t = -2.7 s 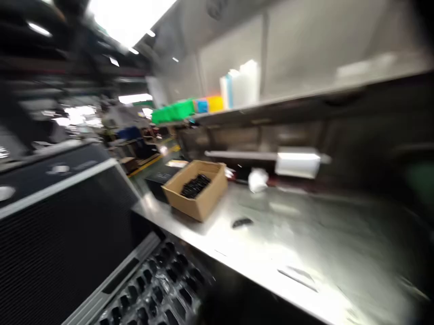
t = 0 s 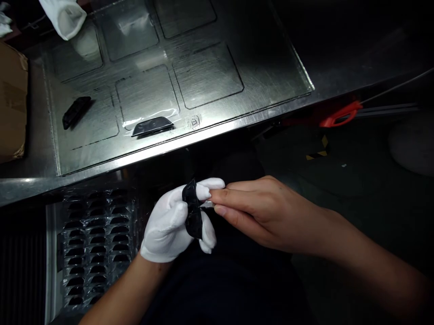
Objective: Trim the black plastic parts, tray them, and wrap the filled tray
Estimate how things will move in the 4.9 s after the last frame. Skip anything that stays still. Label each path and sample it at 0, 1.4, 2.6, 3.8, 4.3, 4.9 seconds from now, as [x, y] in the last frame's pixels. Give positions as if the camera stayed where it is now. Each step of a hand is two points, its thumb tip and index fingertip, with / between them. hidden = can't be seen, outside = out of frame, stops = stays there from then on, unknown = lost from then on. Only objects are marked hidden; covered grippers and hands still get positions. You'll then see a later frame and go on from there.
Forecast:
black plastic part: [193, 209] [191, 201] [197, 212] [176, 191] [176, 192] [162, 193]
cream utility knife: [208, 205] [242, 171] [211, 185] [212, 193] [213, 195] [231, 154]
left hand: [181, 198]/[208, 189] [184, 195]/[205, 181] [196, 204]/[215, 201] [170, 189]/[175, 174] [175, 195]/[176, 179] [150, 195]/[157, 178]
right hand: [219, 213]/[203, 208] [245, 185]/[220, 169] [225, 185]/[207, 176] [237, 196]/[229, 200] [240, 195]/[234, 202] [243, 163]/[228, 154]

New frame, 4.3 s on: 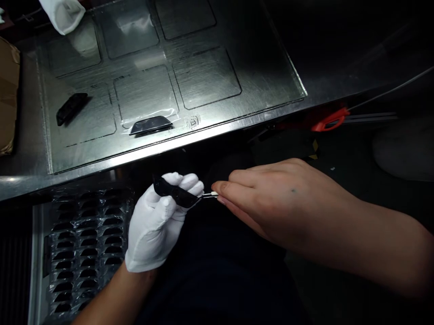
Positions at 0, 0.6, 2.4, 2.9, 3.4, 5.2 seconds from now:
black plastic part: [175, 191] [161, 192] hidden hidden [191, 188] [136, 81]
cream utility knife: [212, 194] [234, 155] [272, 49] stops
red air blow gun: [330, 120] [330, 120] hidden hidden [362, 125] [336, 116]
left hand: [174, 194]/[175, 178] [149, 194]/[157, 177] unknown
right hand: [237, 194]/[231, 202] [242, 163]/[227, 154] unknown

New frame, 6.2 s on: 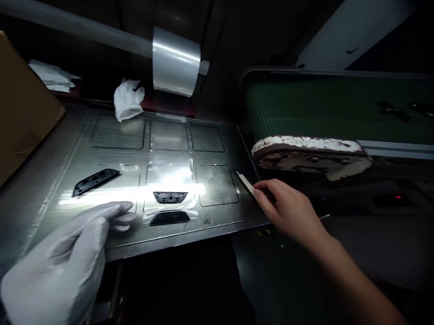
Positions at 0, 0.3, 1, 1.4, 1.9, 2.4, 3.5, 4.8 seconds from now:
black plastic part: [170, 218] [170, 218] [170, 218] [170, 218] [176, 220] [134, 263] [86, 292] outside
cream utility knife: [250, 187] [245, 181] [170, 202] [228, 198] [224, 177] [233, 182] stops
right hand: [254, 189]/[253, 187] [248, 184]/[245, 180] [183, 203]/[167, 199] [245, 199]/[231, 191] [236, 184]/[226, 173] [221, 211]/[212, 199] [126, 270]/[121, 259] [156, 263]/[155, 259]

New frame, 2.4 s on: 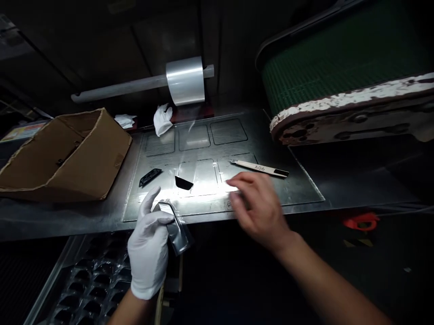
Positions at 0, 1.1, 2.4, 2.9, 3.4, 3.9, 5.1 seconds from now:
black plastic part: [184, 182] [184, 182] [184, 182] [184, 182] [189, 180] [193, 182] [211, 183]
black plastic part: [172, 226] [147, 235] outside hidden hidden hidden hidden
left hand: [172, 219]/[172, 223] [154, 233]/[155, 238] outside [111, 301]/[108, 318] [183, 184]/[192, 179] [185, 185]/[194, 177] [203, 186]/[203, 186]
right hand: [237, 192]/[226, 182] [167, 227]/[166, 224] [201, 247]/[201, 245] [200, 248]/[198, 248] [201, 248]/[200, 250] [203, 250]/[198, 250] [198, 252]/[199, 251]

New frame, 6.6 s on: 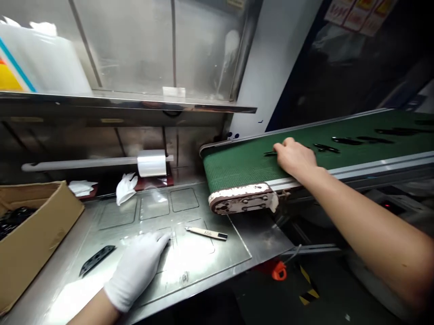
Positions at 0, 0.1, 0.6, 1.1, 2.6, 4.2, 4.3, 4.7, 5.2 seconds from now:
black plastic part: [273, 153] [270, 152] [218, 237] outside outside hidden hidden outside outside
cream utility knife: [207, 233] [207, 233] [207, 233] [207, 233] [207, 233] [197, 226] [199, 231] outside outside
left hand: [158, 245]/[172, 238] [160, 245]/[168, 244] [152, 287]/[162, 284] [148, 324]/[174, 314] outside unknown
right hand: [273, 149]/[273, 150] [276, 150]/[274, 149] [235, 247]/[233, 245] outside outside [199, 230]/[197, 226] [201, 235]/[199, 231] outside outside

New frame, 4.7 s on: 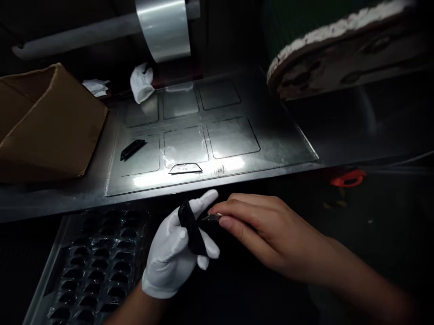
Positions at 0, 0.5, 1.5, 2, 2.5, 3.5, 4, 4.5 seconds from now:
black plastic part: [192, 227] [203, 236] [200, 234] [208, 240] [211, 243] [204, 236] [205, 234] [200, 220]
cream utility knife: [213, 218] [216, 227] [213, 247] [224, 222] [219, 218] [221, 225] [221, 235] [220, 230]
left hand: [187, 226]/[200, 201] [198, 231]/[217, 211] [194, 225]/[214, 212] [209, 238]/[222, 229] [221, 239]/[228, 234] [204, 236]/[215, 211] [206, 232]/[209, 211] [200, 222]/[203, 204]
right hand: [224, 221]/[209, 218] [223, 235]/[208, 228] [224, 251]/[205, 240] [238, 230]/[219, 213] [235, 225]/[220, 213] [231, 233]/[220, 227] [243, 243]/[233, 247] [240, 237]/[231, 238]

